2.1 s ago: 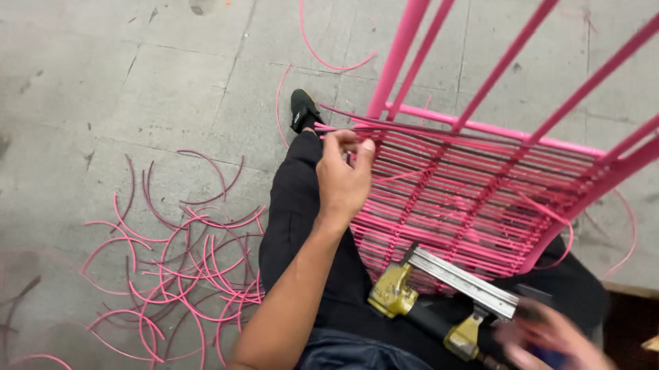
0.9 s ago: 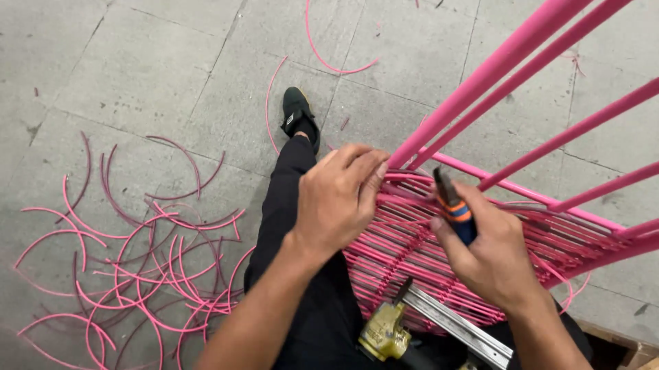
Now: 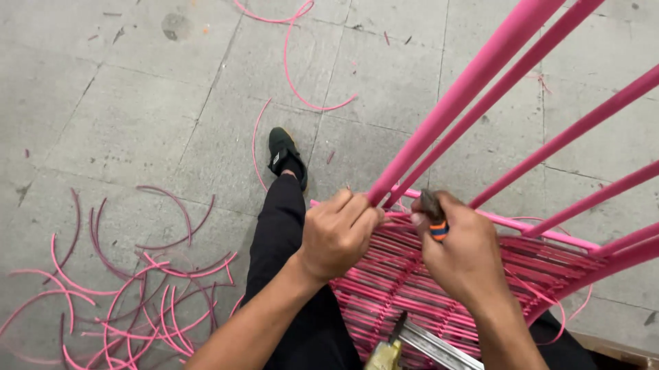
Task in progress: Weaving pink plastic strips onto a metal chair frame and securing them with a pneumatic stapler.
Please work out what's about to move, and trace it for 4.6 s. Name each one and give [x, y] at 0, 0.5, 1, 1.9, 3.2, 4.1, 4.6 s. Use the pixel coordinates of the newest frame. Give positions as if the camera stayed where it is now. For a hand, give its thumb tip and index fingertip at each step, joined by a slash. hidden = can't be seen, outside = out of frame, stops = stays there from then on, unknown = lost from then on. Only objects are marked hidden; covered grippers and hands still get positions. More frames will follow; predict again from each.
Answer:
pink metal chair frame: [494, 236] [504, 244] [483, 233] [446, 239] [434, 226] [428, 233] [455, 231]
blue and orange cutting pliers: [438, 226] [439, 241] [470, 281] [431, 221] [439, 212] [453, 232] [480, 285]
bunch of pink and maroon plastic strips: [402, 218] [406, 223] [406, 220] [383, 209] [376, 205] [389, 213] [396, 220]
left hand: [379, 214]/[371, 219] [394, 228]/[385, 222] [386, 218]/[388, 226] [379, 239]/[385, 220] [393, 233]/[384, 221] [380, 219]/[380, 208] [384, 227]/[381, 219]
right hand: [413, 214]/[420, 207] [413, 226]/[424, 222] [450, 302]/[447, 276] [458, 219]/[442, 207] [462, 190]/[429, 194] [441, 256]/[445, 231] [479, 309]/[470, 293]

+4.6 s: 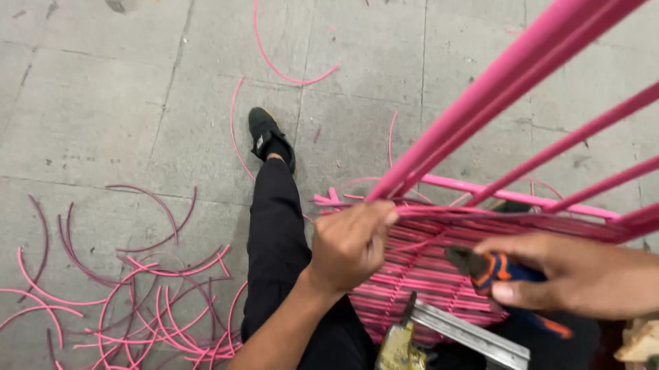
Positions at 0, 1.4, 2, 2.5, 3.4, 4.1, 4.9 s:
pink metal chair frame: [479, 221] [458, 232] [452, 230] [459, 233] [491, 233] [504, 243] [501, 242]
blue and orange cutting pliers: [496, 270] [442, 213] [449, 189] [453, 210] [406, 333] [426, 339] [426, 339]
bunch of pink and maroon plastic strips: [410, 212] [392, 201] [392, 200] [396, 199] [419, 218] [407, 207] [407, 205]
left hand: [396, 220]/[393, 212] [393, 228]/[396, 211] [401, 225]/[397, 216] [400, 222]/[397, 215] [405, 209]/[396, 203] [422, 207]/[405, 199] [417, 201]/[417, 174]
right hand: [499, 297]/[484, 279] [504, 227]/[474, 189] [487, 207]/[473, 175] [489, 216]/[489, 198] [420, 345]/[406, 312] [436, 222]/[439, 212] [434, 214]/[437, 207]

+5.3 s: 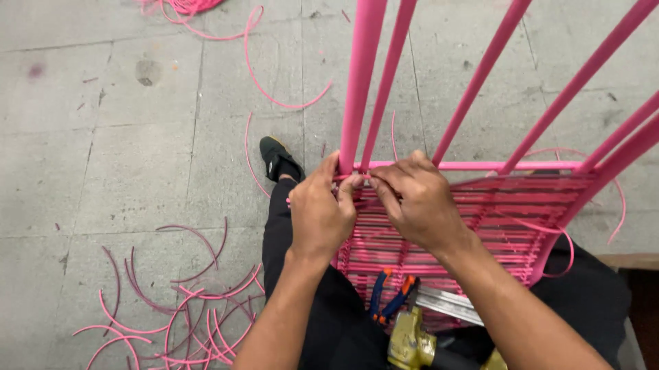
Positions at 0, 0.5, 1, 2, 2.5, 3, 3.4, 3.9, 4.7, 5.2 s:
pink metal chair frame: [468, 195] [473, 193] [464, 190] [457, 191] [457, 191] [440, 168] [434, 163] [448, 183] [445, 205] [437, 206]
blue and orange cutting pliers: [390, 299] [390, 299] [395, 279] [409, 285] [387, 293] [395, 198] [377, 189] [383, 205] [382, 217] [380, 213]
bunch of pink and maroon plastic strips: [368, 180] [370, 173] [380, 182] [367, 190] [367, 190] [358, 176] [351, 178] [354, 185] [352, 193] [352, 195]
left hand: [356, 176]/[347, 155] [355, 173]/[342, 150] [350, 172]/[331, 169] [398, 285]/[393, 275] [407, 293]/[403, 280] [330, 181]/[306, 164] [333, 182]/[309, 157] [341, 182]/[326, 161] [348, 181]/[331, 193] [342, 185]/[326, 199]
right hand: [373, 181]/[374, 173] [372, 181]/[379, 171] [377, 303]/[373, 298] [425, 288]/[395, 262] [418, 324]/[400, 288] [421, 217]/[427, 210] [405, 208]/[421, 211] [416, 221]/[424, 207] [422, 229]/[432, 210] [435, 204]/[414, 175]

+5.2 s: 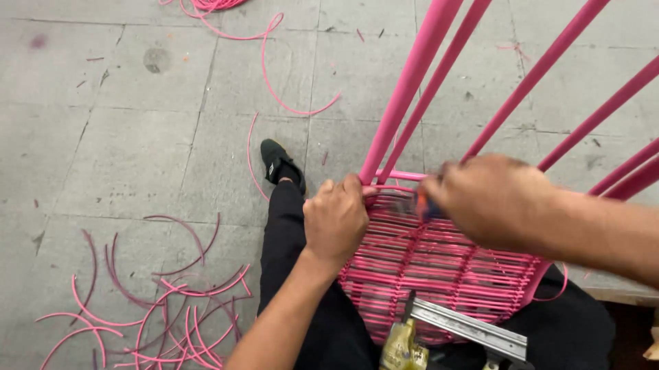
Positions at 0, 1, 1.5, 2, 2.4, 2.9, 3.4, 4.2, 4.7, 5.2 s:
pink metal chair frame: [463, 211] [477, 205] stops
blue and orange cutting pliers: [426, 205] [422, 330] stops
bunch of pink and maroon plastic strips: [389, 190] [424, 221] [424, 221] [409, 194] [409, 206] [404, 198] [397, 199] [398, 193] [400, 188] [392, 195]
left hand: [373, 183]/[354, 195] [345, 237]/[365, 214] [352, 195]/[349, 175] [363, 171]/[359, 166] [376, 209]/[381, 196] [353, 186]/[364, 176] [351, 183]/[363, 173] [362, 182]/[362, 170] [367, 176]/[360, 176] [376, 179]/[357, 177]
right hand: [460, 210]/[441, 182] [380, 285]/[371, 262] [416, 229]/[413, 220] [404, 198]/[402, 189] [388, 206]/[389, 191] [407, 186]/[399, 182] [381, 185]/[384, 176] [388, 189]/[399, 172] [397, 176]/[402, 173] [384, 173]/[391, 170]

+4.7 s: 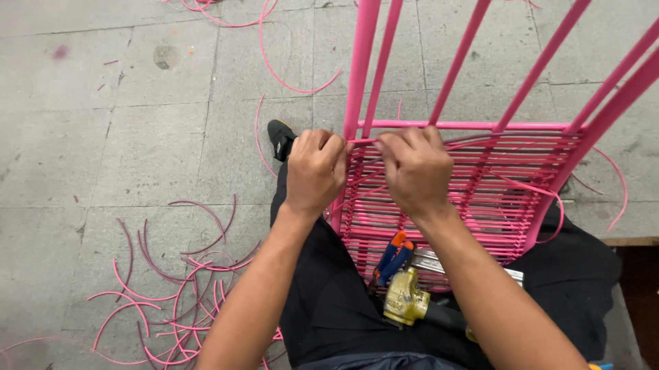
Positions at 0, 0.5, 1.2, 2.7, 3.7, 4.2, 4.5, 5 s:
yellow pneumatic stapler: [425, 300] [425, 300] [438, 301] [410, 199] [391, 205] [388, 205] [384, 205] [379, 207]
bunch of pink and maroon plastic strips: [364, 142] [361, 149] [389, 160] [363, 152] [394, 154] stops
right hand: [377, 142]/[381, 138] [367, 142]/[373, 139] [422, 331]/[430, 274] [379, 221]/[384, 231] [363, 233]/[369, 221] [358, 232]/[361, 228] stops

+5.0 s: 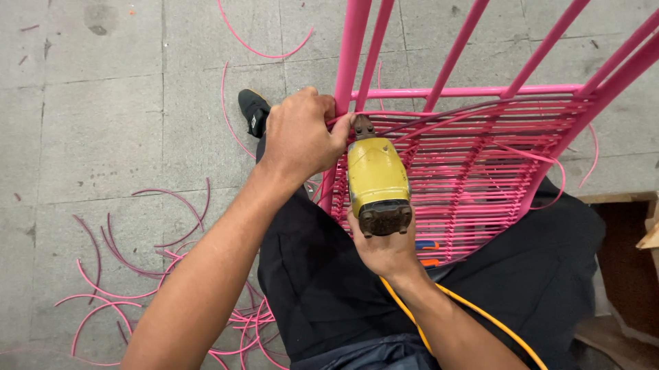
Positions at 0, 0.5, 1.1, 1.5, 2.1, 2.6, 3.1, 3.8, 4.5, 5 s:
yellow pneumatic stapler: [377, 181] [362, 179] [426, 280] [448, 278] [448, 273] stops
bunch of pink and maroon plastic strips: [389, 121] [392, 121] [384, 126] [375, 133] [380, 130] [385, 119] [420, 111] [424, 102] [426, 95] [423, 105]
left hand: [351, 118]/[329, 123] [354, 117]/[333, 121] [355, 122]/[327, 127] [310, 150]/[282, 156] [450, 235]/[447, 236] [424, 154]/[424, 142] [430, 120]/[426, 105] [423, 101]/[417, 97] [423, 101]/[415, 93] [425, 107]/[417, 99]
right hand: [351, 211]/[354, 202] [350, 212]/[365, 174] [437, 312]/[425, 246] [441, 312]/[439, 252] [453, 238]/[437, 223] [466, 183]/[454, 178] [425, 118]/[420, 119] [444, 109]/[448, 105] [445, 90]/[457, 88] [433, 118]/[440, 110]

